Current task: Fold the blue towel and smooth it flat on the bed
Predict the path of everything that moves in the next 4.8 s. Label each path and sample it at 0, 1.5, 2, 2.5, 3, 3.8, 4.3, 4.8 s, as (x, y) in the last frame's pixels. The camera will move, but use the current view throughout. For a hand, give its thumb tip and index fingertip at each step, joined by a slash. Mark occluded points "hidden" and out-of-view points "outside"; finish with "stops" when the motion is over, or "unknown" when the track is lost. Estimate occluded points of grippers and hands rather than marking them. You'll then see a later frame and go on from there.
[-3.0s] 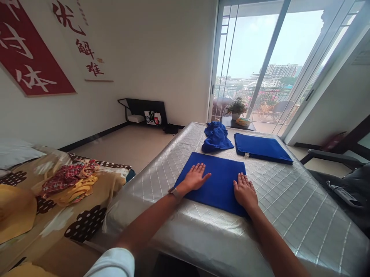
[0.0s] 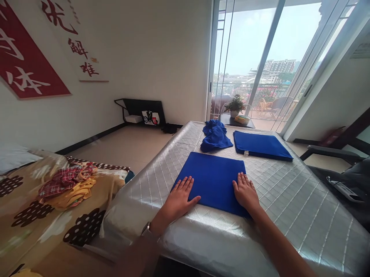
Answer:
left hand: (199, 196)/(194, 179) (195, 171)/(189, 163) (194, 171)/(189, 163) (196, 170)/(190, 163) (239, 174)/(235, 167) (200, 160)/(194, 155) stops
right hand: (234, 182)/(239, 174) (236, 176)/(238, 171) (235, 170)/(239, 165) (234, 170)/(238, 165) (235, 172)/(238, 165) (235, 170)/(238, 165) (234, 165)/(239, 160) (234, 165)/(238, 160)

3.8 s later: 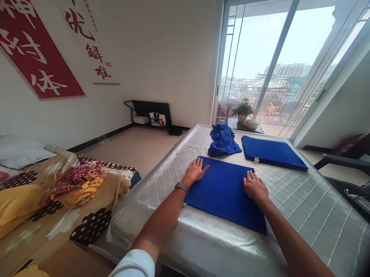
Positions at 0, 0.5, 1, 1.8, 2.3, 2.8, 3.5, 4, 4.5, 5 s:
left hand: (208, 165)/(202, 159) (208, 165)/(202, 159) (209, 164)/(202, 158) (219, 165)/(214, 159) unknown

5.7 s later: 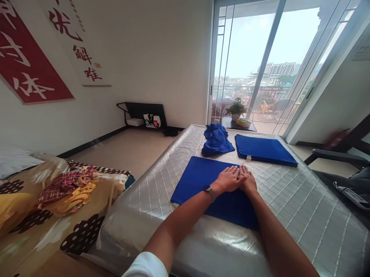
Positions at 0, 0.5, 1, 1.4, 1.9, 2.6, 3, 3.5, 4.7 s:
left hand: (243, 177)/(237, 169) (216, 165)/(210, 160) (203, 161)/(197, 156) (204, 162)/(197, 156) (216, 166)/(210, 159) (200, 170)/(196, 163) (200, 170)/(195, 162) (215, 176)/(210, 167) (195, 182)/(190, 171)
right hand: (238, 174)/(240, 166) (236, 171)/(240, 166) (236, 171)/(240, 166) (236, 175)/(240, 169) (236, 177)/(240, 171) (236, 177)/(240, 171) (237, 182)/(240, 174) (236, 187)/(241, 179) (237, 204)/(242, 192)

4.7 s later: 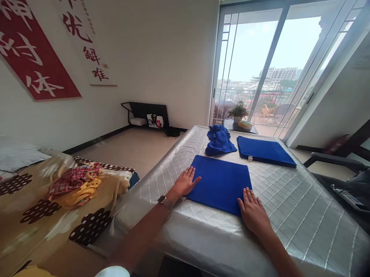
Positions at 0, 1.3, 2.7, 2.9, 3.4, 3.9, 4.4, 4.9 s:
left hand: (200, 178)/(195, 169) (198, 194)/(192, 178) (245, 196)/(241, 183) (239, 193)/(234, 180) (201, 177)/(195, 168) unknown
right hand: (240, 200)/(244, 189) (240, 205)/(244, 193) (241, 189)/(243, 180) (240, 188)/(243, 180) (239, 187)/(244, 180) (238, 177)/(242, 171) stops

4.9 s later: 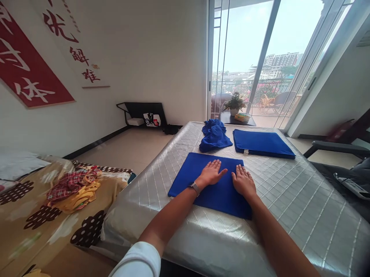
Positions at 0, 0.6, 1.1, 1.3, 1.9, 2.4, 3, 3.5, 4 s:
left hand: (225, 170)/(221, 163) (199, 162)/(193, 156) (199, 162)/(193, 156) (201, 162)/(194, 155) (237, 166)/(233, 160) (201, 158)/(195, 153) (200, 157)/(194, 153) (200, 157)/(194, 153) (220, 167)/(217, 159)
right hand: (233, 173)/(237, 166) (234, 172)/(237, 165) (232, 165)/(237, 160) (232, 165)/(237, 160) (233, 166)/(236, 160) (232, 165)/(237, 160) (233, 165)/(237, 160) (232, 170)/(237, 165) (232, 171)/(237, 165)

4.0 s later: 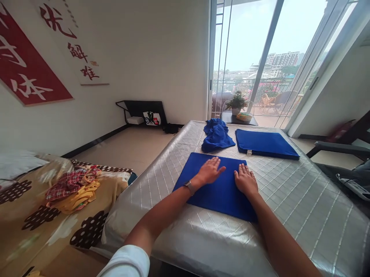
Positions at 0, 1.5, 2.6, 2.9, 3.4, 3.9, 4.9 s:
left hand: (224, 167)/(220, 159) (199, 162)/(193, 156) (224, 161)/(215, 154) (234, 165)/(230, 159) (201, 156)/(196, 152) stops

